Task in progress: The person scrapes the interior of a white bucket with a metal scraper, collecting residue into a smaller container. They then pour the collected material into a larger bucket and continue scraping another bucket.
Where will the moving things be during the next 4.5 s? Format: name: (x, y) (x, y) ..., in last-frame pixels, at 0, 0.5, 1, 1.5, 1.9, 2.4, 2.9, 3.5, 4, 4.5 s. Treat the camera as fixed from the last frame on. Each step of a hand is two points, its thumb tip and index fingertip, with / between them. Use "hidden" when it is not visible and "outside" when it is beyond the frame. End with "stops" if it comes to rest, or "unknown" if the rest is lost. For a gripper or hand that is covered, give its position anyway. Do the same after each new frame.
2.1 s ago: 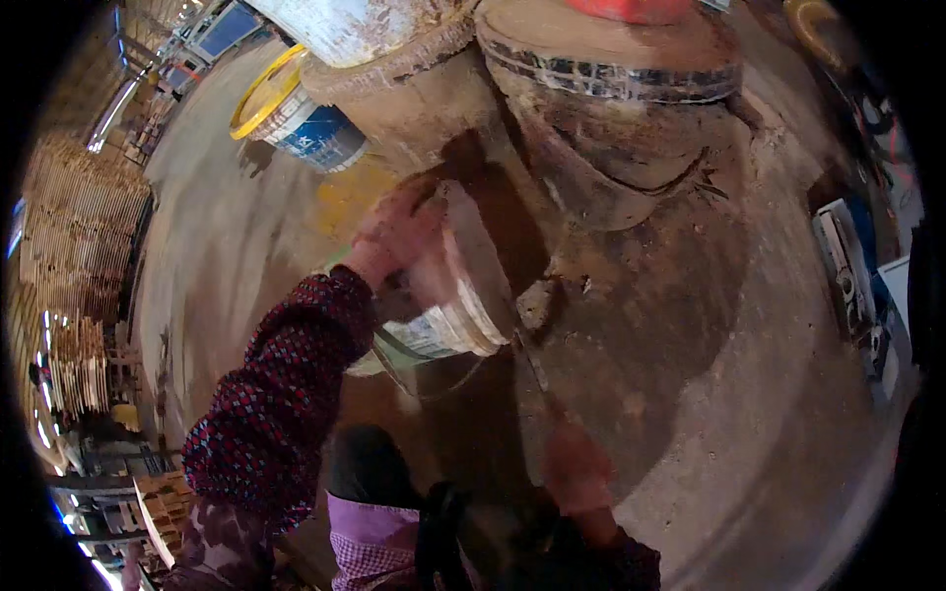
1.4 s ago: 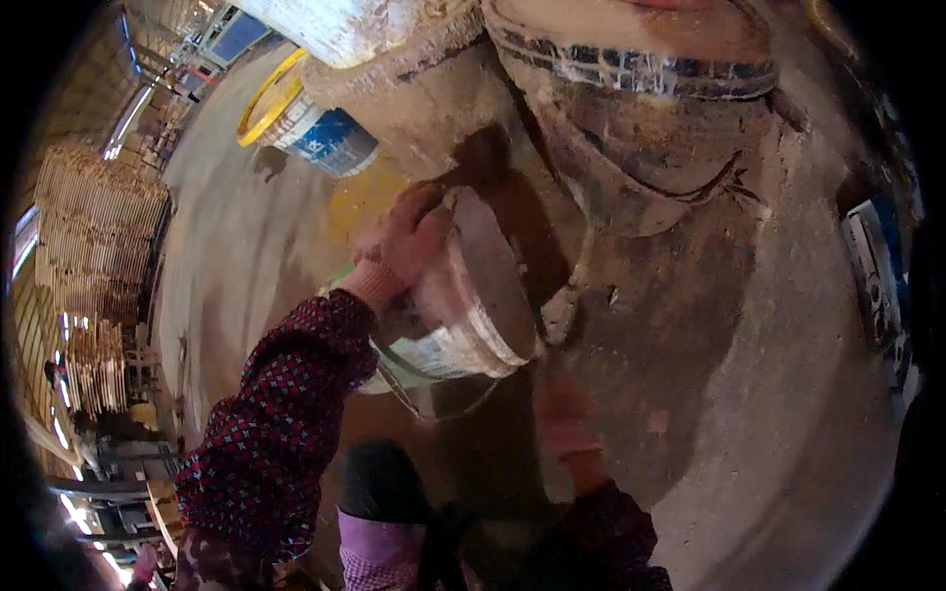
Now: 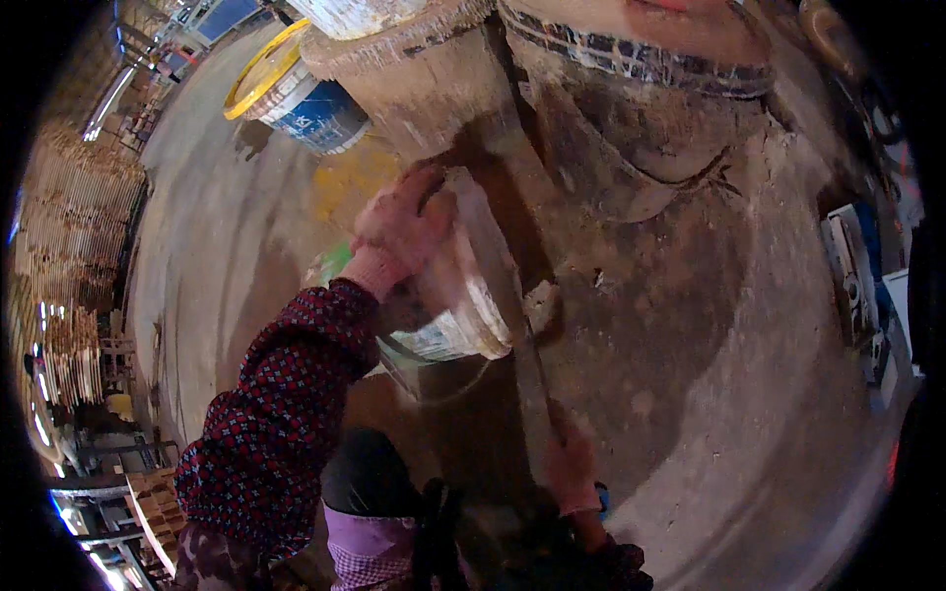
long metal scraper: (538, 372) (555, 376) (545, 334) (545, 345) (551, 363) (545, 349) (582, 308) (584, 316) (588, 313) (588, 305)
left hand: (442, 197)/(437, 172) (456, 197)/(446, 175) (459, 204)/(451, 178) (454, 197)/(447, 173) (458, 199)/(450, 177) (460, 203)/(451, 177) (468, 224)/(453, 186) (455, 227)/(444, 190) (468, 244)/(454, 201) (475, 249)/(460, 201)
right hand: (546, 430)/(553, 404) (569, 431)/(572, 404) (544, 404)/(553, 372) (559, 418)/(559, 391) (570, 429)/(572, 400) (557, 403)/(560, 384) (639, 345)/(629, 337) (640, 351)/(629, 336) (654, 362)/(646, 343) (652, 350)/(648, 337)

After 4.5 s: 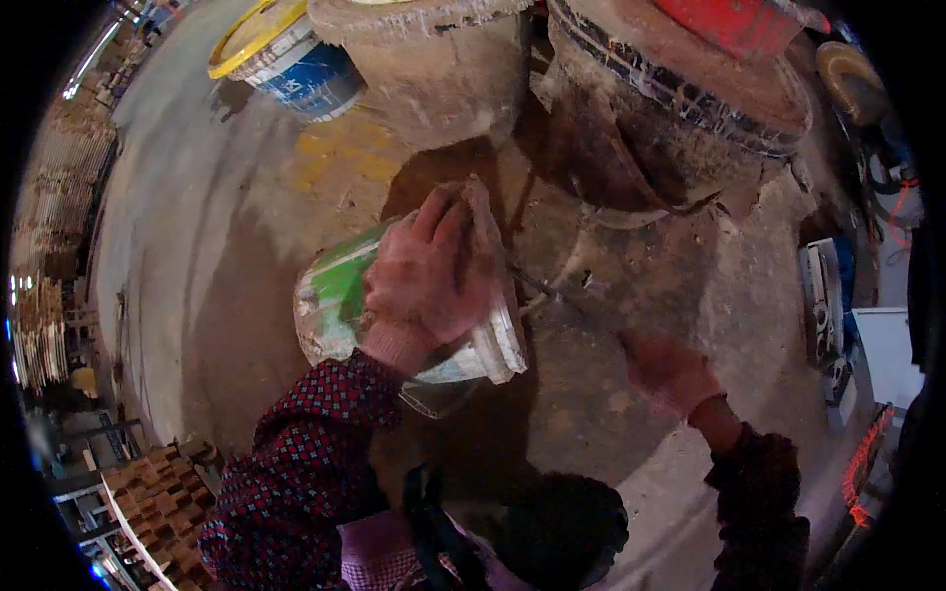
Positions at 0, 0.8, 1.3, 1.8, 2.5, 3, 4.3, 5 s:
white bucket with green label: (417, 295) (455, 276) (457, 272) (457, 268) (479, 274) (446, 284) (432, 308) (417, 296)
long metal scraper: (573, 307) (573, 304) (535, 325) (576, 293) (541, 319) (558, 364) (543, 386) (537, 395)
left hand: (477, 251)/(465, 196) (465, 226)/(462, 176) (442, 213)/(441, 167) (453, 248)/(438, 170) (467, 257)/(452, 180) (465, 256)/(446, 186) (502, 298)/(459, 222) (487, 276)/(453, 202)
right hand: (635, 358)/(629, 343) (628, 342)/(624, 337) (569, 397)/(566, 375) (624, 343)/(610, 325) (558, 368)/(553, 352) (597, 429)/(594, 406) (547, 468)/(549, 435) (557, 471)/(560, 432)

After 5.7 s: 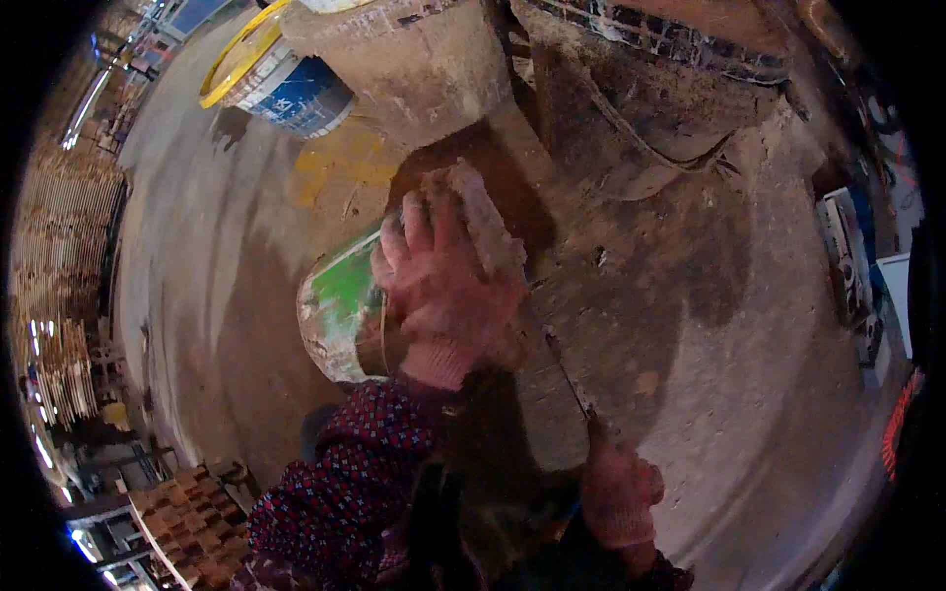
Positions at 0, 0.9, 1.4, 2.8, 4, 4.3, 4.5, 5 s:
white bucket with green label: (411, 288) (432, 295) (445, 303) (438, 286) (431, 266) (424, 234) (412, 221) (416, 205)
long metal scraper: (569, 377) (554, 373) (547, 356) (550, 331) (515, 291) (531, 293) (531, 291) (520, 262)
left hand: (502, 256)/(442, 190) (441, 194)/(447, 176) (447, 201)/(454, 180) (438, 187)/(449, 176) (472, 250)/(424, 169) (438, 181)/(403, 127) (424, 151)/(394, 113) (425, 131)/(409, 106)
right hand: (605, 465)/(601, 434) (572, 461)/(583, 426) (566, 417)/(569, 409) (573, 398)/(575, 368) (541, 340)/(530, 336) (540, 335)/(536, 337) (549, 334)/(551, 322) (554, 317)/(553, 304)

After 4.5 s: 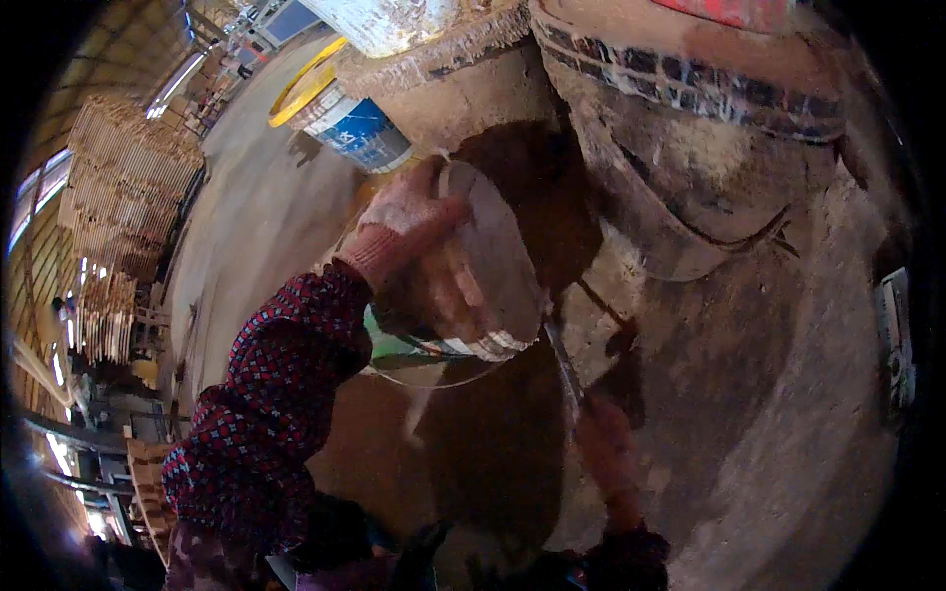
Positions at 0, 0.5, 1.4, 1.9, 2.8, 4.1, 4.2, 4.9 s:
white bucket with green label: (440, 273) (450, 258) (444, 250) (426, 254) (445, 252) stops
long metal scraper: (563, 362) (557, 331) (548, 313) (570, 356) (552, 336) (563, 372) (552, 373) (573, 366)
left hand: (458, 206)/(439, 162) (465, 184)/(459, 156) (469, 182)/(465, 158) (471, 176)/(462, 157) (482, 180)/(470, 164) (476, 165)/(464, 156) stops
right hand: (570, 410)/(577, 398) (579, 394)/(581, 381) (544, 361)/(536, 365) (603, 408)/(598, 412) (548, 375)/(546, 374) (561, 437)/(559, 410) (548, 439)/(550, 413) (571, 425)/(562, 430)

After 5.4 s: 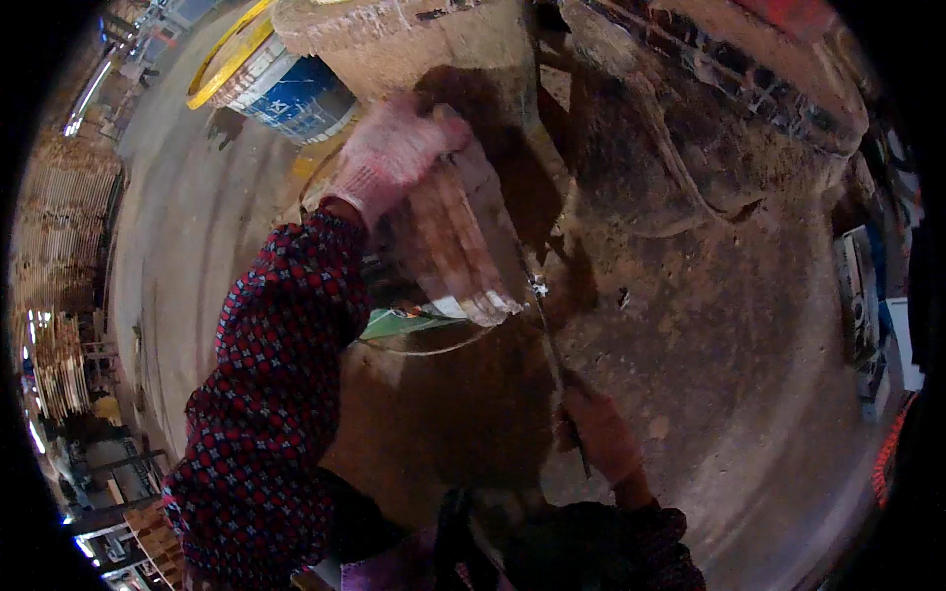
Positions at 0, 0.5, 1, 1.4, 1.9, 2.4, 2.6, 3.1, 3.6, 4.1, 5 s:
white bucket with green label: (417, 236) (420, 237) (421, 228) (438, 215) (425, 237) (436, 276) (431, 300) (429, 242) (409, 235) (419, 225) (420, 228)
long metal scraper: (548, 340) (562, 322) (584, 288) (587, 292) (496, 331) (485, 325) (526, 313) (520, 296) (548, 268) (516, 341) (566, 374)
left hand: (457, 133)/(433, 119) (447, 131)/(423, 119) (437, 136)/(415, 117) (456, 147)/(436, 116) (426, 170)/(407, 113) (438, 270)/(412, 186) (451, 306)/(422, 229) (444, 188)/(436, 129) (416, 157)/(407, 108) (461, 135)/(471, 106) (470, 139)/(448, 104)
right hand: (563, 405)/(559, 381) (597, 414)/(589, 396) (650, 351)/(641, 335) (649, 340)/(641, 327) (511, 395)/(511, 381) (485, 394)/(482, 382) (541, 375)/(540, 364) (531, 363)/(535, 359) (587, 322)/(587, 319) (538, 403)/(540, 398) (581, 458)/(581, 445)

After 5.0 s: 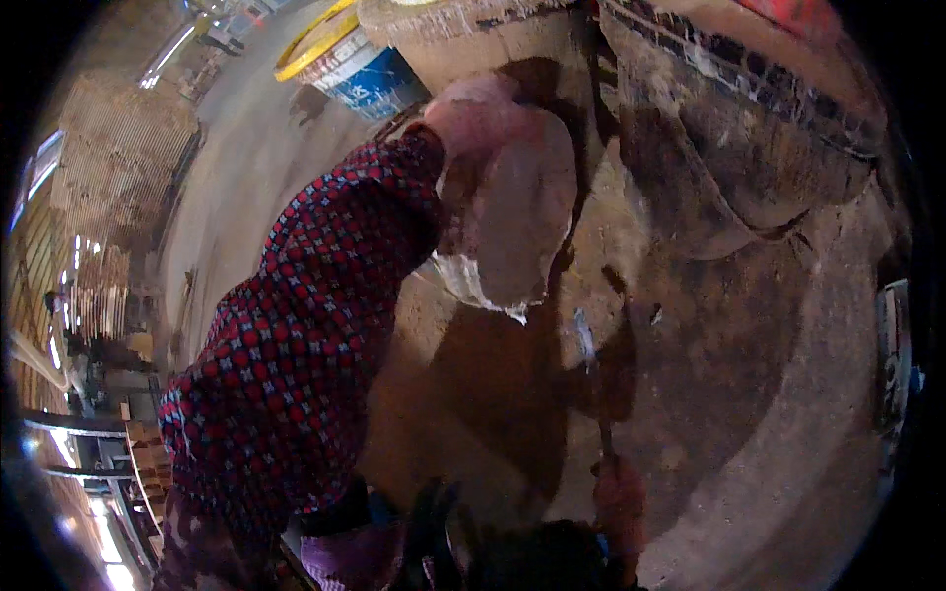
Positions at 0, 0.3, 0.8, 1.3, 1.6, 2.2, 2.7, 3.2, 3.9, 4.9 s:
white bucket with green label: (476, 210) (481, 213) (476, 216) (474, 213) (485, 220) (483, 214) (483, 198) (467, 206) (471, 209) (457, 184)
long metal scraper: (594, 381) (558, 356) (554, 343) (580, 318) (583, 339) (566, 335) (548, 341) (589, 261) (595, 321) (570, 237)
left hand: (528, 134)/(514, 104) (529, 134)/(503, 112) (512, 132)/(485, 119) (510, 137)/(488, 118) (518, 138)/(494, 118) (499, 147)/(485, 114) (507, 160)/(502, 106) (507, 160)/(498, 106) (515, 128)/(499, 89) (460, 107)/(471, 74)
right hand: (591, 470)/(594, 457) (574, 436)/(574, 418) (544, 415)/(551, 401) (568, 382)/(577, 375) (593, 417)/(593, 396) (586, 409)/(584, 403) (545, 407)/(549, 397) (654, 287)/(666, 282) (665, 363)/(635, 359) (652, 214)/(652, 214)

